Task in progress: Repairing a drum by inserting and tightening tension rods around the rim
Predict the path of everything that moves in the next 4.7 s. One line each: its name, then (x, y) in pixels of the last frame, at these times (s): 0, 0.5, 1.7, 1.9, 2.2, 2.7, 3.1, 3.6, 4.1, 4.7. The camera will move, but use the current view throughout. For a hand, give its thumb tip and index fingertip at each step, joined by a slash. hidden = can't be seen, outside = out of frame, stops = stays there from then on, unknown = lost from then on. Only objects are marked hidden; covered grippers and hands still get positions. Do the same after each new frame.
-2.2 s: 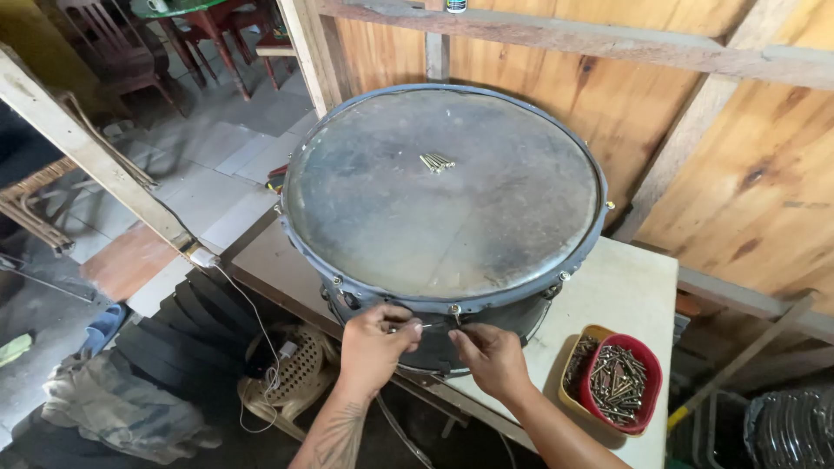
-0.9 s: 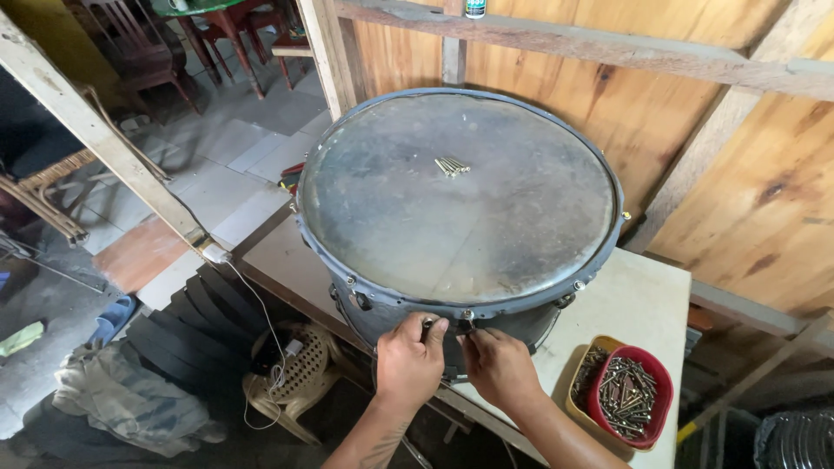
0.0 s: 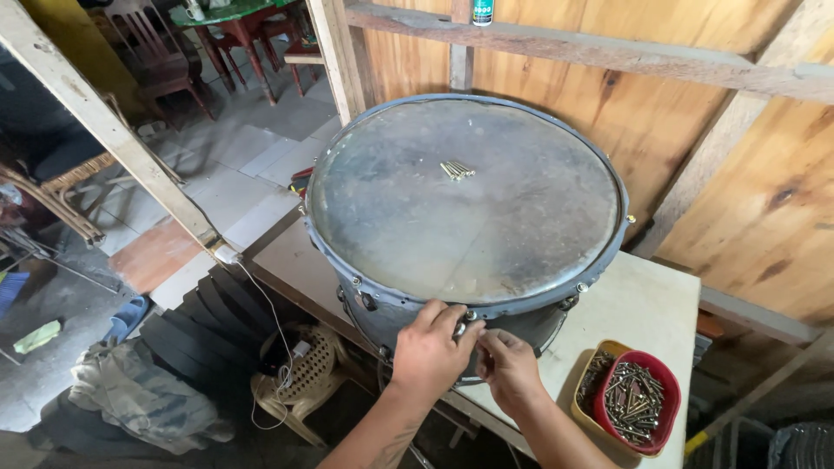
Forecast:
metal socket drum key: (460, 328) (448, 337) (388, 358) (431, 356) (458, 347) (454, 336) stops
left hand: (481, 323)/(463, 309) (460, 326)/(458, 321) (399, 354)/(394, 345) (447, 346)/(443, 334) (483, 334)/(467, 324) (478, 322)/(466, 337) (482, 320)/(472, 339) (478, 323)/(472, 342) (488, 319)/(478, 329) (479, 319)/(473, 334)
right hand: (479, 331)/(486, 352) (480, 332)/(481, 350) (468, 325)/(469, 329) (469, 326)/(475, 326) (487, 329)/(483, 326) (483, 331)/(497, 348) (493, 342)/(484, 339) (500, 341)/(502, 351) (502, 335)/(507, 349) (503, 334)/(514, 348)

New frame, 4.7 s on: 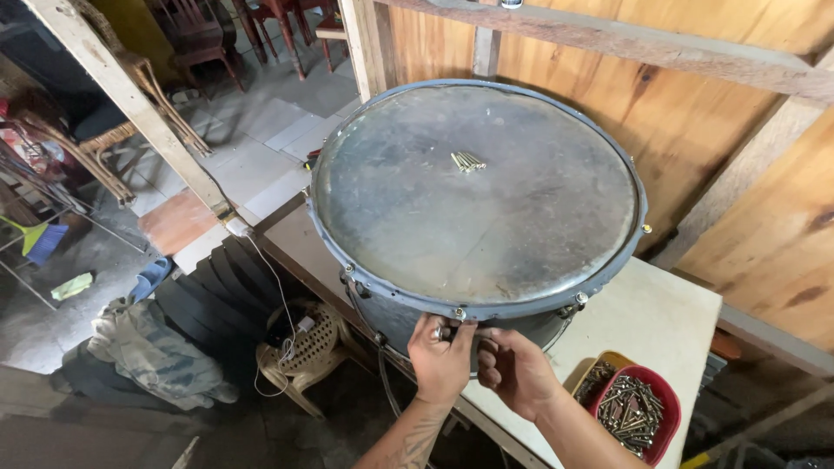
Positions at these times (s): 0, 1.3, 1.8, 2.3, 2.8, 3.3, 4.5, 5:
right hand: (491, 337)/(501, 353) (449, 323)/(469, 317) (466, 322)/(467, 318) (455, 311)/(454, 307) (458, 311)/(456, 305) stops

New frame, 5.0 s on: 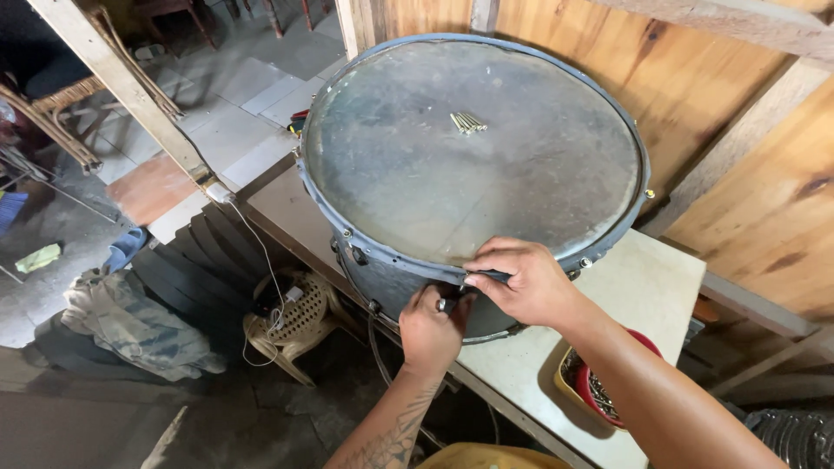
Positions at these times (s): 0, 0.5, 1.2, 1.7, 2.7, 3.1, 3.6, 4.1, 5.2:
silver tension rod: (463, 287) hidden hidden hidden (454, 275) (451, 272) (463, 280) stops
metal socket drum key: (443, 305) (434, 304) (347, 238) (299, 209) (306, 208) (303, 207) (300, 205) (299, 205) (307, 209)
left hand: (471, 290)/(447, 301) (465, 289)/(447, 295) (377, 232)/(377, 253) (328, 192)/(322, 219) (332, 198)/(328, 222) (328, 199)/(322, 221) (332, 195)/(332, 226) (330, 195)/(317, 224) (332, 200)/(327, 227)
right hand: (468, 275)/(464, 270) (465, 277)/(460, 274) (459, 275)/(456, 271) (458, 272)/(455, 267) (452, 277)/(452, 262) (452, 279)/(453, 259) (437, 301)/(470, 319) (436, 296)/(470, 323) (438, 293)/(460, 323)

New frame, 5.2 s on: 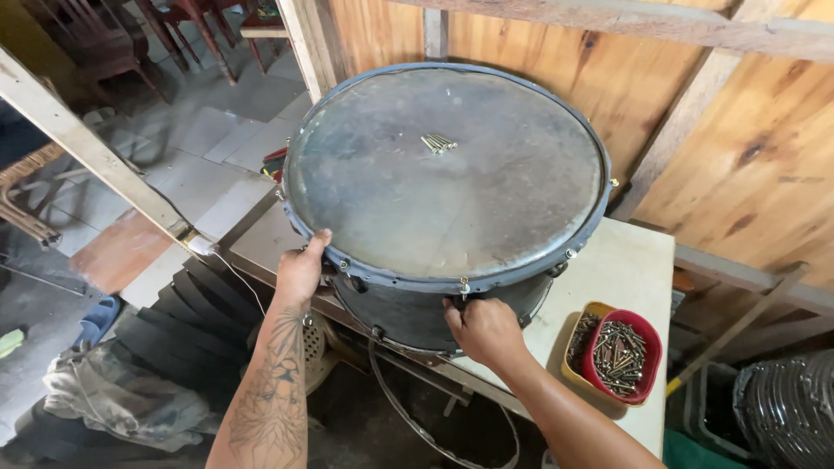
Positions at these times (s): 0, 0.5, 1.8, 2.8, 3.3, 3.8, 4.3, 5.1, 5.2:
silver tension rod: (464, 288) (464, 288) (462, 288) (461, 271) stops
left hand: (328, 234)/(325, 262) (327, 238)/(325, 264) (323, 238)/(320, 263) (321, 224)/(327, 254) (325, 214)/(307, 250) (326, 225)/(327, 254) stops
right hand: (445, 307)/(471, 332) (451, 316)/(475, 345) (462, 302)/(465, 299) (475, 272)/(480, 257) (467, 299)/(468, 293) (462, 287)/(469, 289) (468, 281)/(487, 281) (461, 280)/(471, 257) (471, 279)/(470, 258)

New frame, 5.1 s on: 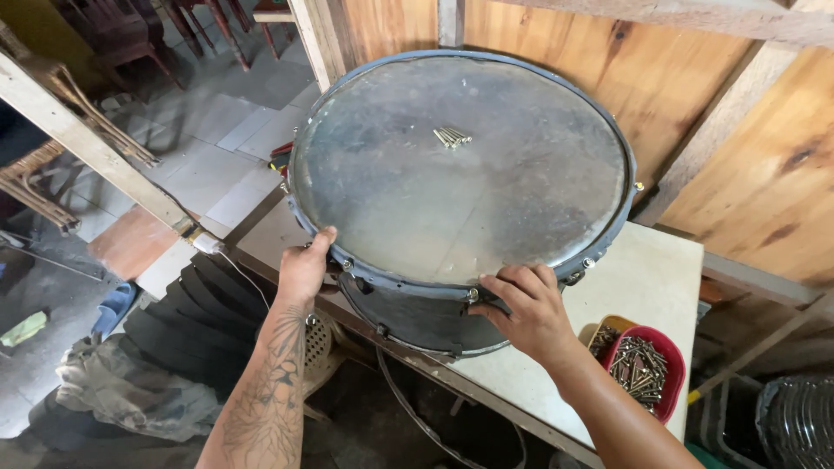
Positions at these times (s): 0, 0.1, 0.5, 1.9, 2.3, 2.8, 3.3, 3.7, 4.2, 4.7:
metal socket drum key: (308, 245) (307, 244) (308, 245) (297, 262) (375, 296) (462, 333) stops
left hand: (328, 236)/(327, 263) (331, 234)/(329, 262) (340, 230)/(338, 262) (323, 240)/(317, 270) (485, 336)/(451, 326) (484, 319)/(461, 324) (477, 304)/(470, 312) (477, 304)/(464, 314) (477, 303)/(466, 313) (482, 305)/(469, 306)
right hand: (470, 303)/(482, 279) (480, 303)/(480, 281) (476, 298)/(469, 289) (463, 300)/(477, 283) (451, 305)/(490, 293) (459, 308)/(486, 287) (475, 308)/(482, 287) (464, 304)/(490, 289) stops

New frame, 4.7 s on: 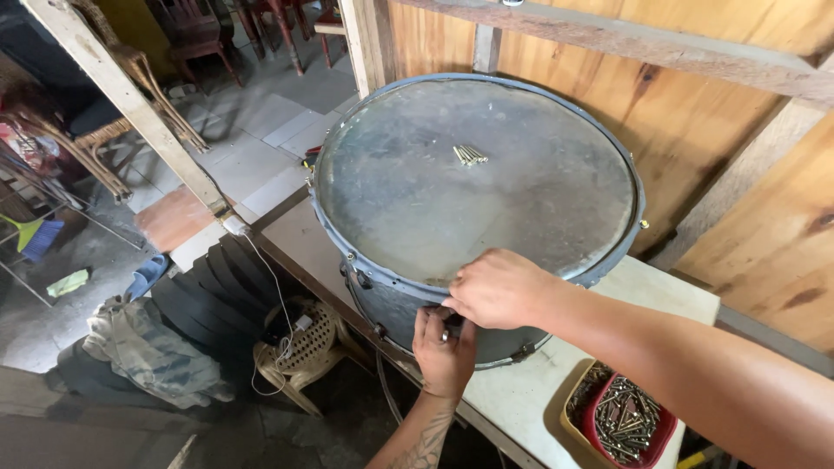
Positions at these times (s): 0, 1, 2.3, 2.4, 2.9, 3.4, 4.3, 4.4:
right hand: (446, 301)/(476, 301) (435, 309)/(481, 298) (466, 309)/(459, 305) (461, 306)/(473, 307) (469, 303)/(465, 304) (453, 308)/(466, 306) stops

